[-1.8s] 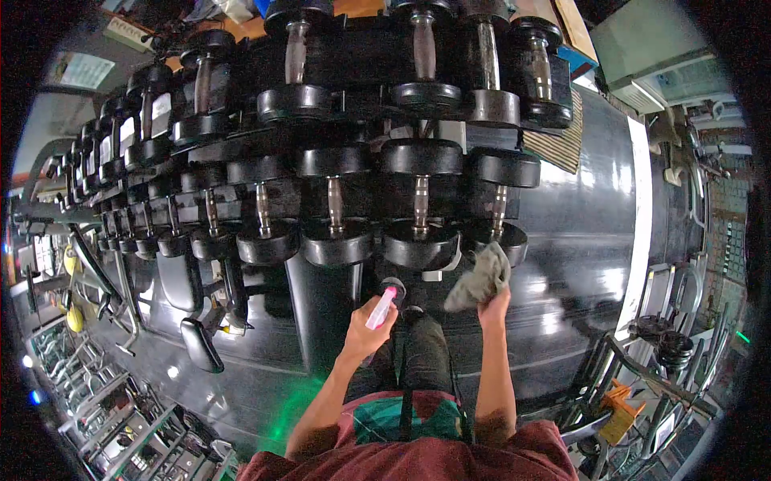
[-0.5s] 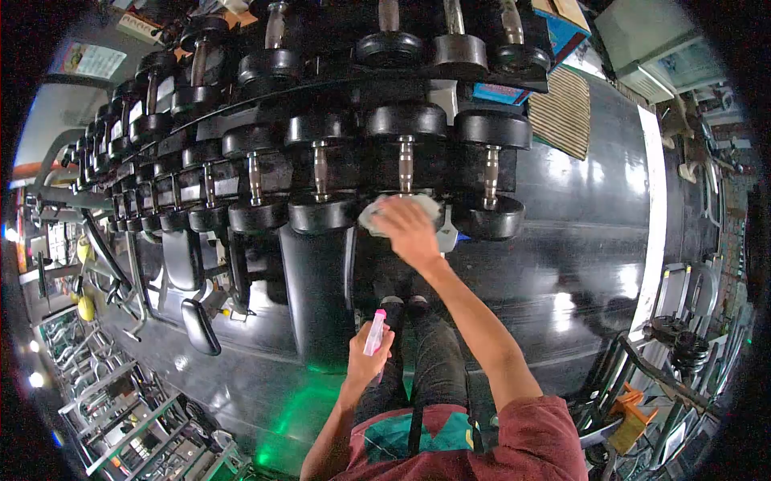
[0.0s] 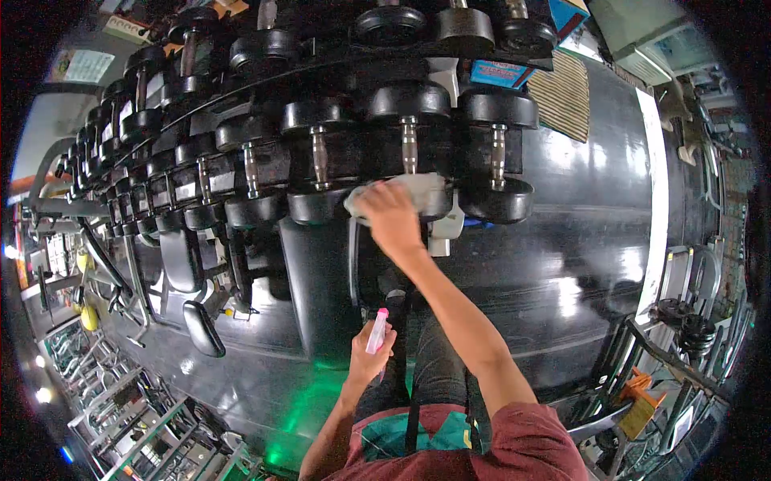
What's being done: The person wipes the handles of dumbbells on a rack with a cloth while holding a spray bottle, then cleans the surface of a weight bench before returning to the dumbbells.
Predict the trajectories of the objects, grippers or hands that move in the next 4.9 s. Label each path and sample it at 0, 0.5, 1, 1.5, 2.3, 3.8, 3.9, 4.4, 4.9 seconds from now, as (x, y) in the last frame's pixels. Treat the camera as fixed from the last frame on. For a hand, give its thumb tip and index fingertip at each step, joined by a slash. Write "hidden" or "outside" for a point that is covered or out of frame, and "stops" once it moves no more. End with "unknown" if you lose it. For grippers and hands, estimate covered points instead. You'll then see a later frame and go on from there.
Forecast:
spray bottle with pink nozzle: (376, 333) (361, 337) (350, 345) (354, 347) (344, 354) (390, 444) (406, 448) (417, 438) (316, 225)
gray cleaning cloth: (400, 197) (437, 220) (431, 225) (425, 226) hidden (577, 367) (588, 365) (602, 311) (563, 185)
left hand: (393, 332)/(388, 329) (377, 336)/(373, 333) (366, 344)/(362, 342) (369, 346)/(364, 343) (361, 351)/(357, 345) (424, 446)/(418, 433) (442, 447)/(436, 434) (452, 429)/(445, 422) (362, 193)/(353, 192)
right hand: (378, 210)/(370, 196) (431, 233)/(444, 218) (436, 212)/(432, 204) (428, 224)/(422, 216) (430, 209)/(422, 200) (597, 372)/(586, 353) (609, 371)/(599, 352) (631, 315)/(612, 286) (601, 185)/(573, 158)

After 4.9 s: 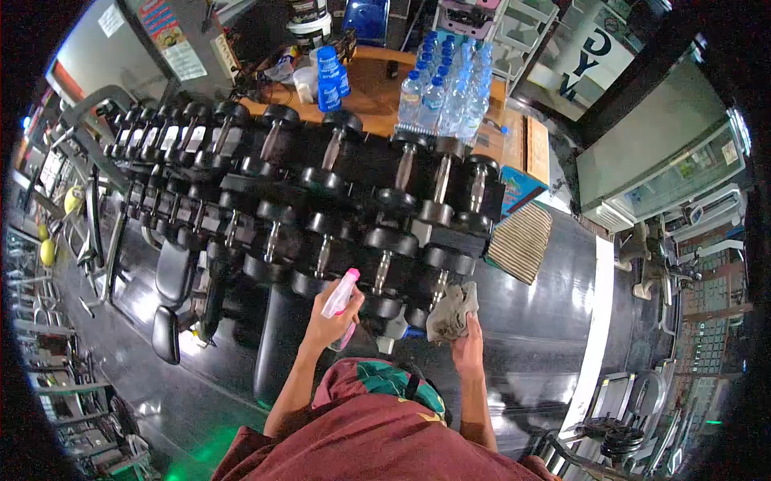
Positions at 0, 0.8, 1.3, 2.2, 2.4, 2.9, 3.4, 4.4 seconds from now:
spray bottle with pink nozzle: (342, 301) (380, 150) (372, 166) (384, 201) stops
gray cleaning cloth: (453, 313) (451, 221) (420, 125) (390, 122) (401, 133) (417, 149) (421, 180) (412, 165)
left hand: (361, 296)/(358, 294) (402, 138)/(402, 137) (394, 159)/(393, 162) (400, 194)/(401, 187) (400, 191)/(402, 187) (398, 193)/(397, 195) (395, 195)/(399, 184) (392, 200)/(395, 193)
right hand: (472, 315)/(465, 300) (460, 229)/(464, 220) (422, 135)/(428, 129) (397, 130)/(395, 121) (395, 141)/(390, 132) (420, 161)/(426, 150) (425, 160)/(432, 168) (432, 154)/(425, 154)

